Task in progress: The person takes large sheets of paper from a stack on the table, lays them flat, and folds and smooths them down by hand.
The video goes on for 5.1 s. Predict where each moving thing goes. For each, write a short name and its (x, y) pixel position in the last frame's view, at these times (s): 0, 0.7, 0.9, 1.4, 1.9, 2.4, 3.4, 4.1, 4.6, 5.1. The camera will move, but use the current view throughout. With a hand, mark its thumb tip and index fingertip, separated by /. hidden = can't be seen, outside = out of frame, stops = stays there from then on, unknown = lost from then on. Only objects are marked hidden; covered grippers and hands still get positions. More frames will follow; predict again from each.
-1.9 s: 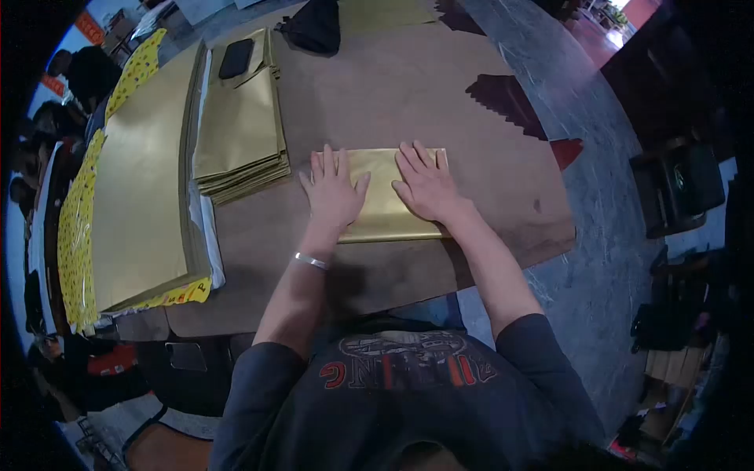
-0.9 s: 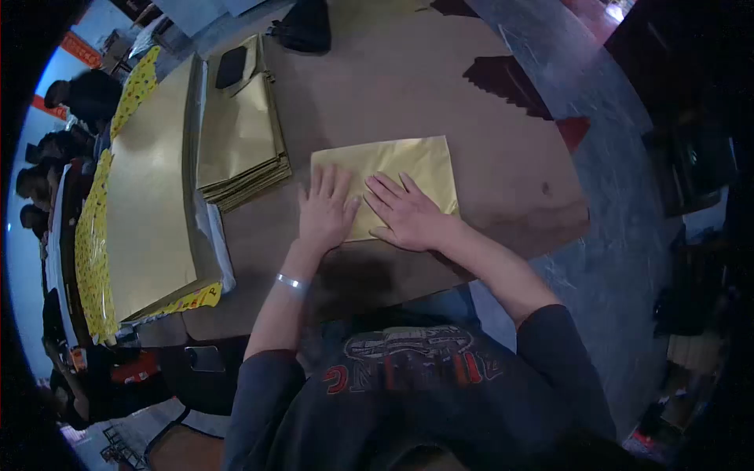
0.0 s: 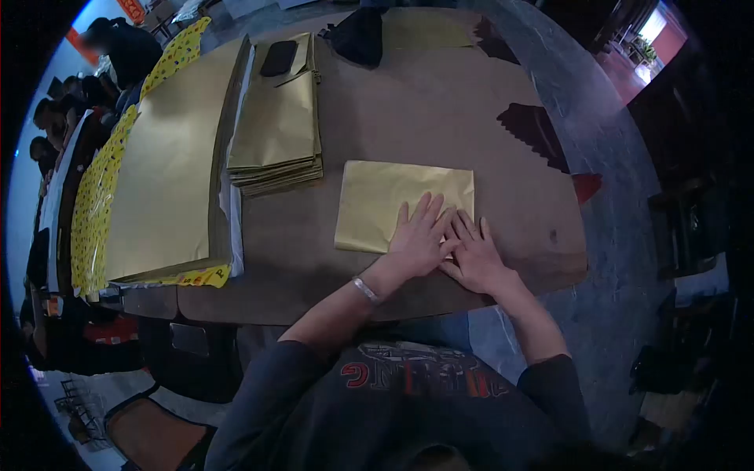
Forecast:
small folded gold paper: (405, 208) (406, 204) (423, 203) (412, 155) (423, 188) (432, 179) (278, 124) (278, 123) (283, 121) (276, 123)
left hand: (454, 242)/(448, 207) (399, 256)/(401, 234) (379, 231)/(378, 218) (333, 198)/(397, 196) (404, 219)/(412, 212) (369, 166)/(383, 163) (268, 200)/(265, 190) (248, 125)/(234, 112) (253, 131)/(242, 123) (246, 135)/(237, 118)
right hand: (442, 265)/(447, 226) (467, 256)/(462, 240) (485, 233)/(486, 227) (486, 204)/(477, 206) (470, 214)/(467, 203) (458, 234)/(453, 217) (258, 150)/(255, 126) (261, 166)/(255, 143) (298, 121)/(321, 128) (287, 116)/(315, 122)

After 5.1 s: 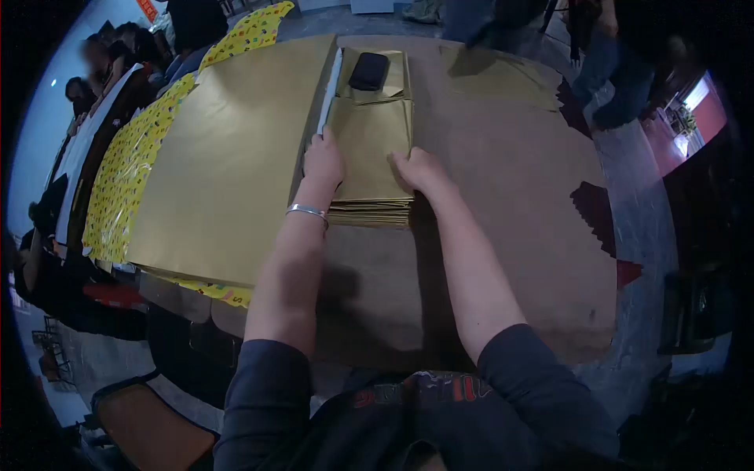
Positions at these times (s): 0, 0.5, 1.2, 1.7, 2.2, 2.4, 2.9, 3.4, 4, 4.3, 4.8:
left hand: (331, 151)/(324, 128) (264, 225)/(263, 222) (255, 273)/(250, 265) (248, 263)/(246, 262) (249, 266)/(246, 265) (240, 270)/(237, 263) (245, 268)/(243, 264) (251, 268)/(245, 267) (255, 282)/(249, 271) (256, 275)/(252, 269) (252, 271)/(248, 272)
right hand: (390, 148)/(410, 160) (445, 174)/(437, 185) (422, 205)/(426, 196) (283, 254)/(268, 236) (270, 256)/(262, 244) (267, 256)/(268, 246) (265, 255)/(265, 244) (267, 262)/(262, 239) (258, 245)/(262, 236) (261, 243)/(268, 232) (266, 245)/(270, 236)

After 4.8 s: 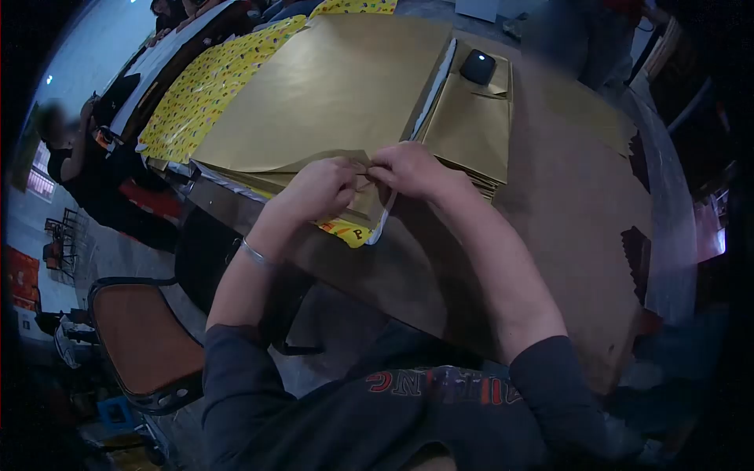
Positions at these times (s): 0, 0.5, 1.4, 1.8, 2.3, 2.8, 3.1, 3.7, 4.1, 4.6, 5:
large gold paper sheets with pale backing: (331, 89) (334, 88) (325, 89) (323, 89) (321, 91) (314, 46) outside (614, 94) (639, 211) (628, 240) (607, 219)
left hand: (349, 191)/(343, 191) (347, 190)/(342, 186) (328, 172)/(323, 169) (332, 177)/(324, 172) (334, 181)/(330, 163) (205, 111)/(207, 101) (136, 10)/outside unknown
right hand: (371, 172)/(374, 167) (377, 180)/(376, 169) (362, 181)/(364, 165) (365, 184)/(367, 169) (365, 180)/(365, 168) (410, 42)/(406, 28) unknown

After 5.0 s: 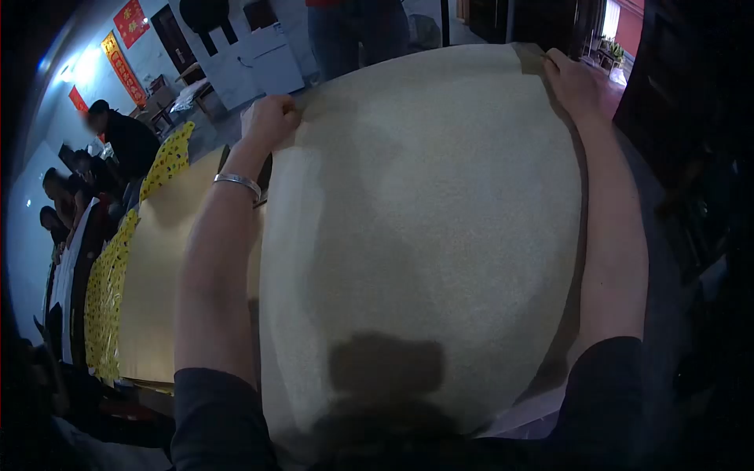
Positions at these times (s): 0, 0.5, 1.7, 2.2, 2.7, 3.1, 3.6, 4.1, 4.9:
large gold paper sheets with pale backing: (424, 230) (410, 244) (412, 278) (390, 325) (401, 322) (396, 332) (412, 338) (402, 407) (438, 407)
left hand: (294, 112)/(293, 108) (315, 142)/(316, 139) (368, 300)/(369, 277) (321, 444)/(316, 414) (321, 443)/(323, 424) (322, 438)/(326, 431) (276, 418)/(284, 415) (272, 454)/(276, 453) (260, 449)/(260, 449)
right hand: (544, 54)/(548, 54) (503, 110)/(508, 111) (443, 267)/(442, 242) (449, 333)/(442, 304) (555, 389)/(545, 367) (542, 390)/(536, 376) (566, 378)/(573, 354) (558, 417)/(562, 401) (601, 338)/(595, 322)

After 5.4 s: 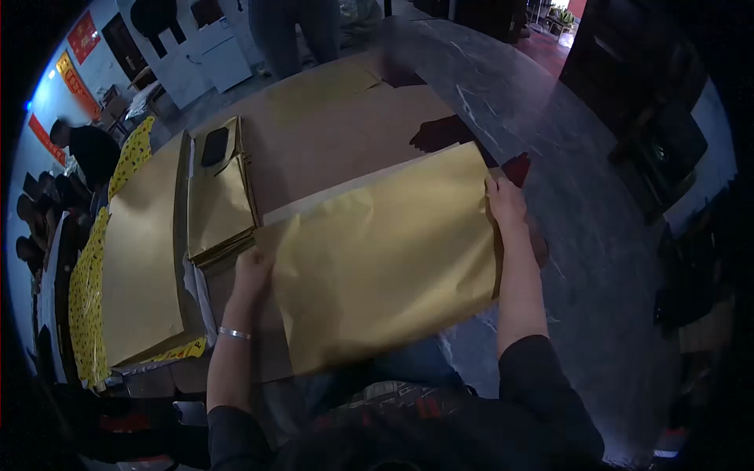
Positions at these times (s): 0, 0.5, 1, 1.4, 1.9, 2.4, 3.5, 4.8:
left hand: (271, 257)/(269, 258) (274, 231)/(268, 218) (275, 233)/(265, 211) (273, 236)/(268, 234) (272, 237)/(267, 232) (272, 234)/(268, 229) (270, 241)/(267, 236) (269, 242)/(266, 236)
right hand: (490, 177)/(497, 185) (480, 175)/(487, 181) (474, 173)/(481, 177) (475, 171)/(480, 172) (475, 171)/(482, 170) (476, 171)/(481, 172) (476, 175)/(483, 180) (474, 173)/(483, 180)

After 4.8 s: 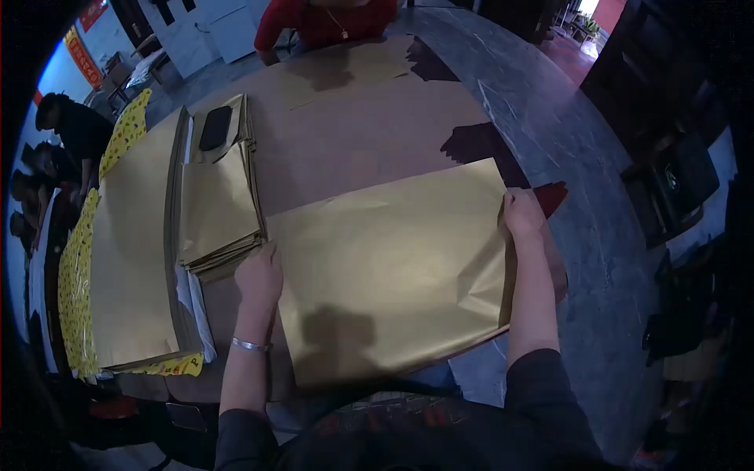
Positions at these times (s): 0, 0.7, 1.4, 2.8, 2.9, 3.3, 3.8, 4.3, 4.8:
left hand: (275, 252)/(272, 245) (362, 244)/(354, 221) (365, 269)/(362, 249) (347, 239)/(343, 210) (346, 239)/(343, 210) (347, 238)/(343, 209) (346, 237)/(342, 208) (348, 239)/(344, 212) (377, 259)/(378, 230)
right hand: (508, 193)/(514, 200) (508, 194)/(515, 195) (375, 238)/(376, 214) (368, 292)/(377, 262) (348, 303)/(356, 271) (475, 304)/(490, 271) (532, 275)/(549, 247) (437, 222)/(444, 199) (399, 203)/(408, 184)

